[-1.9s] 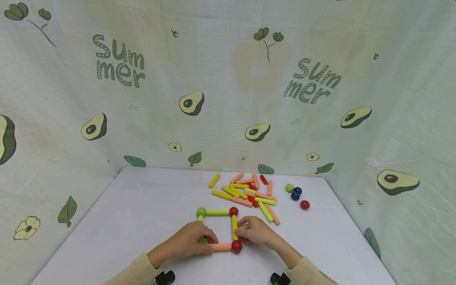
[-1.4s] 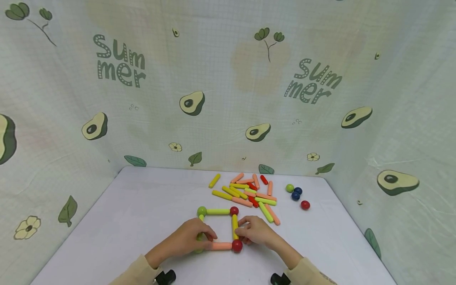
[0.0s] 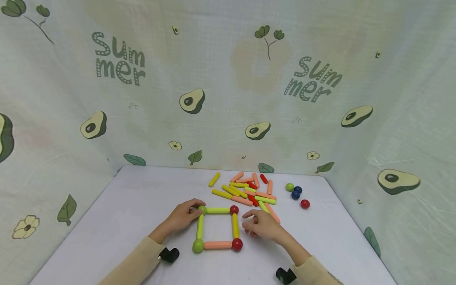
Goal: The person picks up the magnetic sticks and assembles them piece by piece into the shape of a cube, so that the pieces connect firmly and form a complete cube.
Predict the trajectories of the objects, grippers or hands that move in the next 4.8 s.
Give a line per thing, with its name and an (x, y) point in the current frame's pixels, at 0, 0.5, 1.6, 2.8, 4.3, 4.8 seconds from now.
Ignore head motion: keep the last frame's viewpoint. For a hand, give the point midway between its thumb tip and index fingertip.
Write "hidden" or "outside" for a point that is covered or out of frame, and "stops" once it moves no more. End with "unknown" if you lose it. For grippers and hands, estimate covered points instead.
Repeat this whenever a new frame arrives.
short lime green magnetic stick: hidden (260, 222) (260, 222) (239, 215) (209, 217) (209, 216)
right hand: (243, 225) (280, 200) (273, 207) (237, 219) (211, 222) (211, 222)

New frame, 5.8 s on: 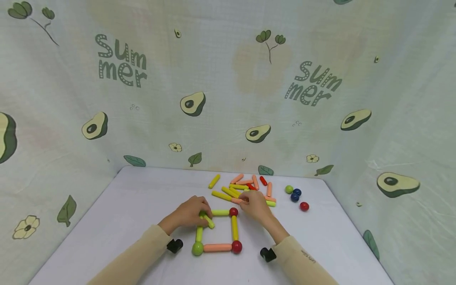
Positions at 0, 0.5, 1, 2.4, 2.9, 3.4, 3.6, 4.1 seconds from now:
long pink magnetic stick: (241, 203) (241, 202) (241, 203) (246, 209) (228, 232) (223, 233) stops
right hand: (239, 204) (240, 205) (231, 203) (243, 213) (224, 233) (219, 235) stops

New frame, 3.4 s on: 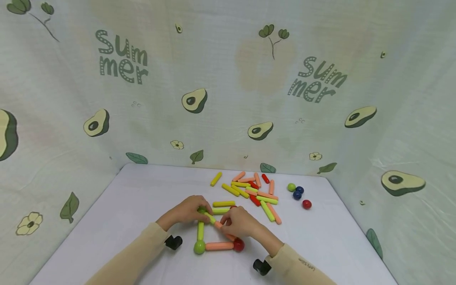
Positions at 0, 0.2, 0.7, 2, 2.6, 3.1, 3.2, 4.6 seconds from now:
long pink magnetic stick: (274, 213) (274, 213) (274, 213) (274, 213) (274, 213) (277, 213) (278, 213) (210, 230)
left hand: (211, 221) (211, 221) (211, 221) (213, 216) (211, 214) (210, 212) (208, 214) (205, 246)
right hand: (221, 233) (220, 233) (221, 233) (272, 205) (274, 212) (277, 213) (277, 211) (209, 231)

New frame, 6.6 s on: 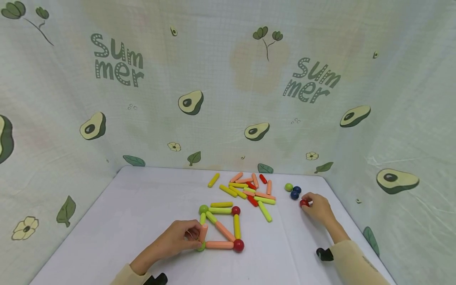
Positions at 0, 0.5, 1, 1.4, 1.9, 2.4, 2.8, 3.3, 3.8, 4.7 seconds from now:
red magnetic ball: (304, 203) (284, 198) (232, 210) (217, 214) (212, 217) (211, 218) (209, 216) stops
left hand: (203, 244) (203, 244) (203, 244) (204, 244) (204, 243) (204, 240) (206, 220) stops
right hand: (306, 205) (285, 200) (234, 213) (218, 217) (213, 220) (211, 220) (211, 220) (222, 214) (230, 202) (225, 206)

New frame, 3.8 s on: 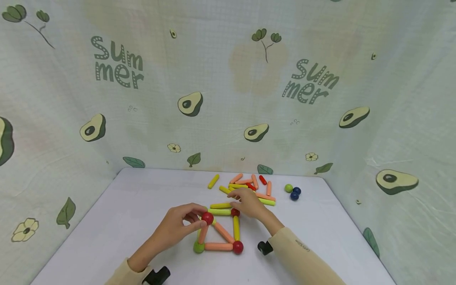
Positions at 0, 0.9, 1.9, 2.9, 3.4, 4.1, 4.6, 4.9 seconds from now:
long yellow magnetic stick: (221, 206) (220, 205) (232, 213) (227, 219) stops
left hand: (207, 220) (206, 219) (206, 218) (211, 218) (217, 223) stops
right hand: (230, 203) (225, 207) (240, 219) (234, 225) (234, 224) (257, 204) (296, 196) (299, 198)

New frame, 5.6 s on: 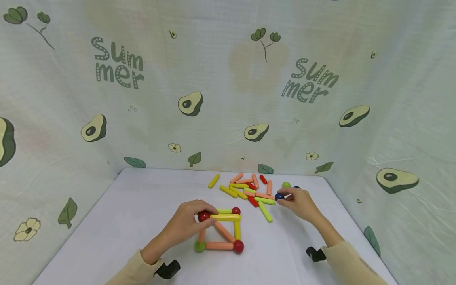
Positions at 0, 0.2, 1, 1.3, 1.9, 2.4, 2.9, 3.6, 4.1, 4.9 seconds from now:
dark blue magnetic ball: (279, 198) (269, 203) (247, 215) stops
long lime green magnetic stick: (266, 212) (266, 212) (266, 212) (266, 212) (266, 212) (266, 212) (266, 212) (268, 212) (259, 218) (247, 229)
left hand: (217, 221) (217, 221) (218, 220) (220, 220) (240, 220) (242, 220) stops
right hand: (281, 200) (270, 205) (247, 219) (247, 220) (246, 220) (252, 216) (268, 211) (268, 213) (259, 221) (247, 231)

